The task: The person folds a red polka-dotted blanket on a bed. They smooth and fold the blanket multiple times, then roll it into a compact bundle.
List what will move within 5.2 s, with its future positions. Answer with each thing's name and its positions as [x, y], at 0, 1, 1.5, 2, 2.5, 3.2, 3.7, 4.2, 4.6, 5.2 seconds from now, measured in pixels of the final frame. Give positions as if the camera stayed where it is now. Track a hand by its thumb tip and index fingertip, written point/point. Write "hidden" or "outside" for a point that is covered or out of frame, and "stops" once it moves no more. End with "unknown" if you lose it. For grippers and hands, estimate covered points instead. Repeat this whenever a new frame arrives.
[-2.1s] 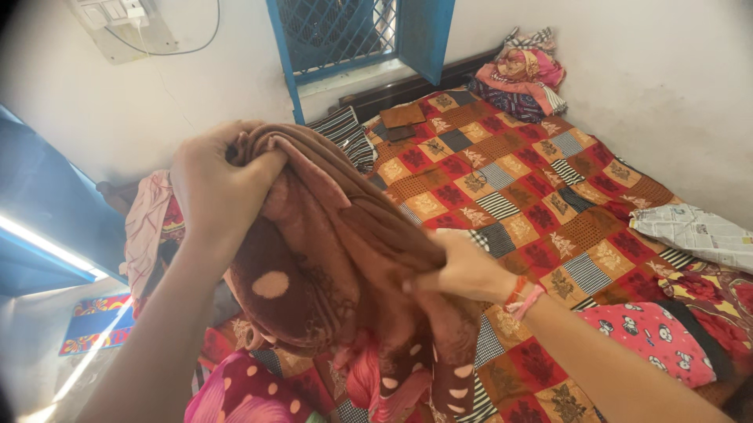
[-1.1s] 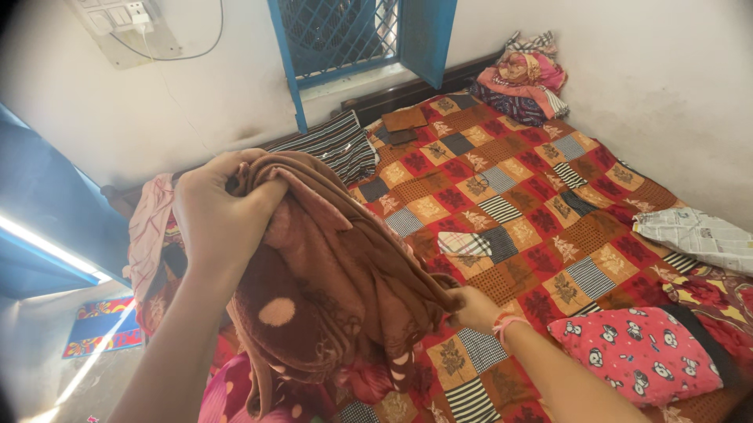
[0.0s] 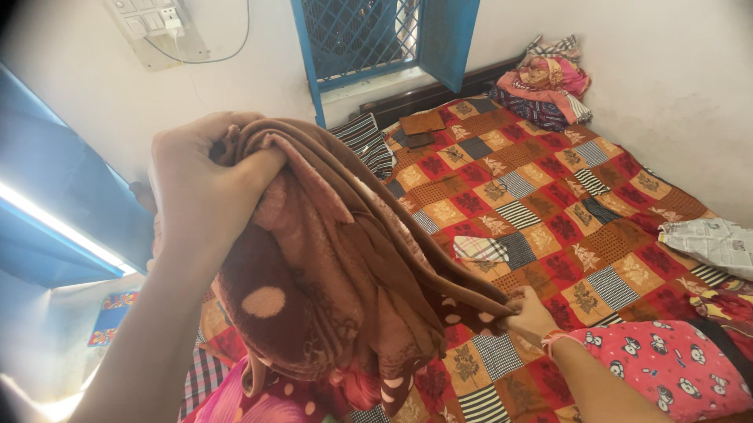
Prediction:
brown and red polka-dotted blanket: [341, 270] [345, 265] [338, 268] [335, 276] [345, 268] [375, 290] [397, 299] [385, 274] [395, 284] [349, 346]
left hand: [272, 146]/[273, 124] [288, 135]/[293, 116] [290, 138]/[296, 114] [293, 143]/[299, 117] [292, 138]/[299, 115] [246, 137]/[249, 121] [281, 171]/[261, 148] [273, 210]/[263, 203] [340, 269]/[337, 276] [387, 346]/[394, 335]
right hand: [498, 325]/[504, 302] [471, 353]/[469, 326] [450, 390]/[446, 367] [446, 380]/[446, 351] [469, 307]/[470, 292] [608, 273]/[634, 244] [672, 236]/[665, 226] [554, 132]/[546, 122] [456, 199]/[456, 201] [395, 345]/[389, 313]

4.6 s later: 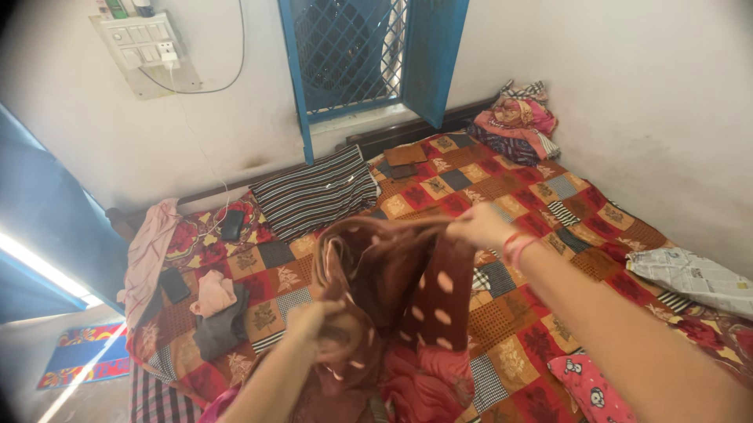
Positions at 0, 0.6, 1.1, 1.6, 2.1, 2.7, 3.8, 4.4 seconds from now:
brown and red polka-dotted blanket: [394, 317] [346, 385] [384, 300] [332, 380] [317, 382] [319, 361] [395, 319] [403, 302]
left hand: [337, 303]/[333, 310] [385, 383]/[392, 372] [384, 364]/[382, 362] [388, 348]/[392, 340] [384, 354]/[385, 345] [387, 299]/[394, 302] [303, 343]/[316, 337] [258, 281]/[250, 288]
right hand: [454, 232]/[452, 234] [396, 382]/[389, 348] [434, 161]/[434, 148] [389, 347]/[381, 318] [387, 378]/[375, 329] [409, 322]/[401, 279] [473, 223]/[517, 199] [536, 196]/[590, 176]

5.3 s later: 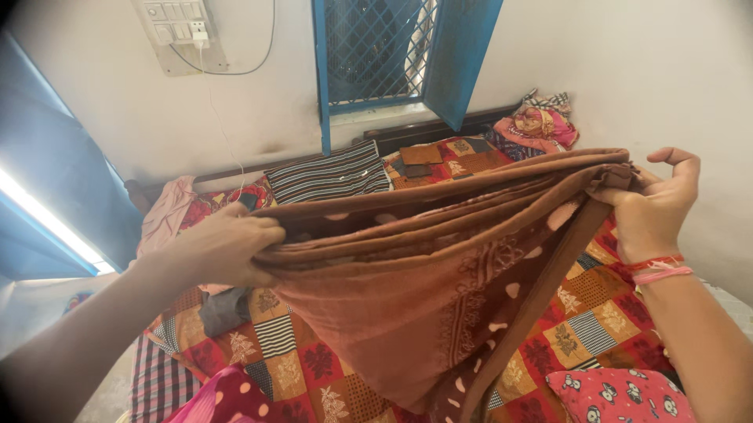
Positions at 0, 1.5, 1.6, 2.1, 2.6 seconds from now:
brown and red polka-dotted blanket: [429, 276] [407, 146] [409, 157] [413, 302] [408, 335]
left hand: [271, 280]/[263, 253] [295, 87]/[278, 76] [301, 119]/[284, 106] [319, 311]/[317, 299] [338, 371]/[332, 356]
right hand: [598, 186]/[654, 160] [577, 88]/[588, 62] [574, 120]/[583, 97] [524, 326]/[519, 312] [510, 371]/[504, 358]

